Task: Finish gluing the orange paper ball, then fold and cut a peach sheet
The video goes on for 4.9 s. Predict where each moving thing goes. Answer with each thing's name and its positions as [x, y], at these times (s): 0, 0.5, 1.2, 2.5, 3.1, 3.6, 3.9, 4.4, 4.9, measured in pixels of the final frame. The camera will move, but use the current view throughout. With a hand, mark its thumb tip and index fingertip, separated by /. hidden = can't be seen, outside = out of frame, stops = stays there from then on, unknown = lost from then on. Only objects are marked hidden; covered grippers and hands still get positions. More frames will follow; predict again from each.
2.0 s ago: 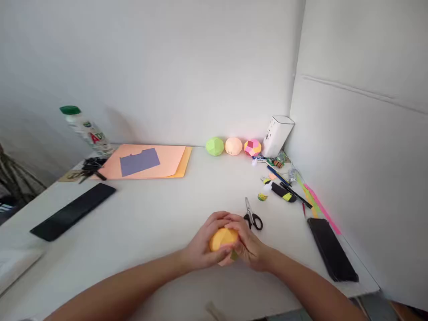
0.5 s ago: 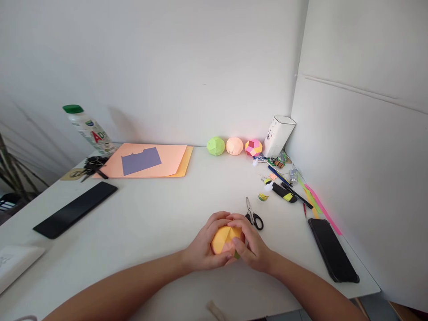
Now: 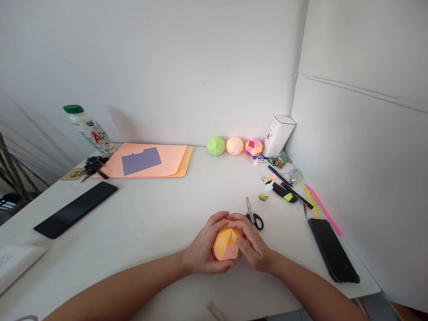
left hand: [232, 263]/[231, 221] [234, 256]/[230, 229] [233, 253]/[230, 226] [230, 253]/[226, 215] [229, 240]/[235, 221] stops
right hand: [239, 239]/[229, 229] [242, 242]/[232, 223] [240, 238]/[231, 221] [235, 244]/[233, 214] [234, 257]/[232, 223] [235, 249]/[232, 226] [236, 249]/[233, 228] [236, 248]/[231, 231] [236, 249]/[231, 232]

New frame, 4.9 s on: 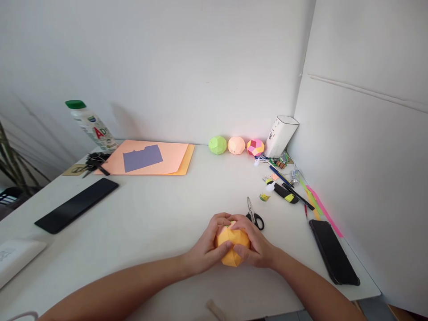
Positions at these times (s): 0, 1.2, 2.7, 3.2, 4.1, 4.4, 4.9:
left hand: [230, 240]/[232, 227] [229, 241]/[231, 228] [230, 242]/[234, 223] [229, 242]/[234, 223] [230, 243]/[235, 224] [230, 245]/[234, 224] [230, 256]/[235, 219]

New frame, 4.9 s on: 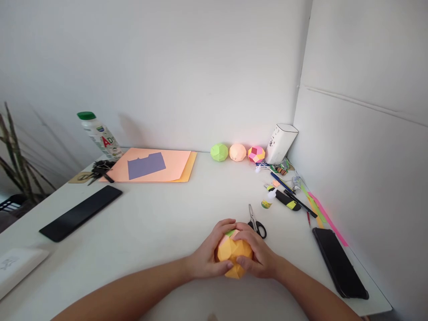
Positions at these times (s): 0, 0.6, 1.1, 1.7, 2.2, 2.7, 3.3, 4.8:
orange faceted paper ball: [235, 254] [234, 254] [235, 254] [235, 254] [235, 254] [235, 255] [235, 255] [231, 244]
left hand: [232, 266]/[237, 227] [231, 264]/[239, 227] [232, 264]/[239, 228] [232, 264]/[239, 228] [232, 264]/[239, 228] [232, 264]/[239, 227] [233, 265]/[241, 229] [227, 258]/[232, 221]
right hand: [239, 260]/[233, 241] [239, 261]/[233, 241] [238, 261]/[233, 241] [238, 261]/[233, 241] [238, 261]/[233, 240] [239, 260]/[232, 237] [238, 261]/[232, 232] [257, 227]/[252, 227]

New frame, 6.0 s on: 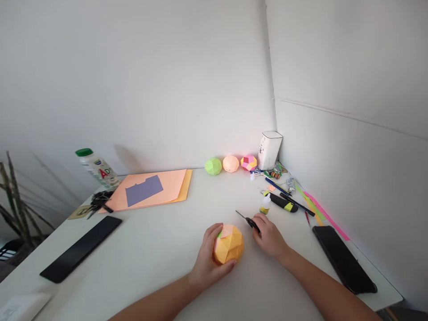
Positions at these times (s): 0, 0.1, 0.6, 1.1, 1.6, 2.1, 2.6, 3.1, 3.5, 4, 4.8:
orange faceted paper ball: [229, 244] [229, 245] [231, 249] [230, 248] [230, 248] [231, 253] [232, 257] [230, 254] [235, 253] [237, 253] [230, 248]
black-handled scissors: [249, 221] [249, 219] [258, 215] [254, 227] [253, 228] [247, 227] [238, 230] stops
left hand: [232, 258]/[223, 227] [233, 259]/[224, 228] [234, 266]/[228, 230] [235, 265]/[228, 231] [236, 266]/[228, 231] [231, 267]/[227, 232] [229, 268]/[230, 233] [231, 264]/[230, 232] [238, 263]/[234, 234] [238, 263]/[237, 231] [230, 257]/[228, 226]
right hand: [257, 228]/[250, 226] [257, 224]/[251, 224] [267, 212]/[264, 209] [268, 217]/[264, 216] [267, 221]/[264, 219] [260, 236]/[250, 237] [239, 255]/[235, 232] [235, 248]/[230, 232] [242, 244]/[234, 229] [244, 244]/[235, 229] [240, 239]/[233, 222]

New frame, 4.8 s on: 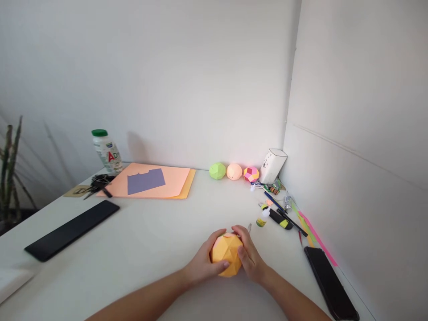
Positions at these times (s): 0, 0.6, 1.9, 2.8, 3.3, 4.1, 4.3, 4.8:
small glue bottle with yellow label: [263, 217] [264, 217] [246, 217] [241, 227] [240, 227] [240, 231] stops
left hand: [228, 264]/[227, 233] [229, 262]/[227, 233] [222, 258]/[226, 240] [222, 259]/[225, 239] [222, 260]/[227, 236] [219, 259]/[229, 240] [220, 266]/[228, 240] [223, 273]/[227, 238]
right hand: [240, 247]/[233, 230] [259, 220]/[266, 211] [239, 222]/[242, 218] [232, 238]/[234, 225] [232, 239]/[233, 223] [234, 246]/[233, 229] [236, 245]/[235, 228] [238, 247]/[235, 229]

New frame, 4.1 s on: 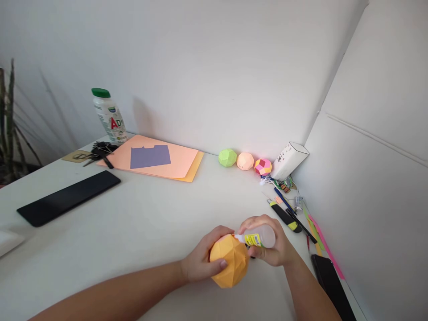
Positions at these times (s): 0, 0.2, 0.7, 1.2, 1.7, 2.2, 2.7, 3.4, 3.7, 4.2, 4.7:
small glue bottle with yellow label: [257, 237] [259, 237] [260, 240] [259, 247] [257, 248] [258, 248] [259, 249] [259, 251] [256, 248] [259, 248] [261, 249]
left hand: [227, 262]/[237, 239] [227, 269]/[235, 238] [228, 276]/[236, 237] stops
right hand: [250, 255]/[248, 234] [252, 255]/[252, 234] [254, 257]/[252, 234] [249, 263]/[246, 238] [250, 267]/[245, 240] [250, 269]/[246, 242] [251, 271]/[247, 244] [251, 273]/[248, 245] [250, 267]/[246, 243] [251, 270]/[249, 246] [254, 270]/[251, 245]

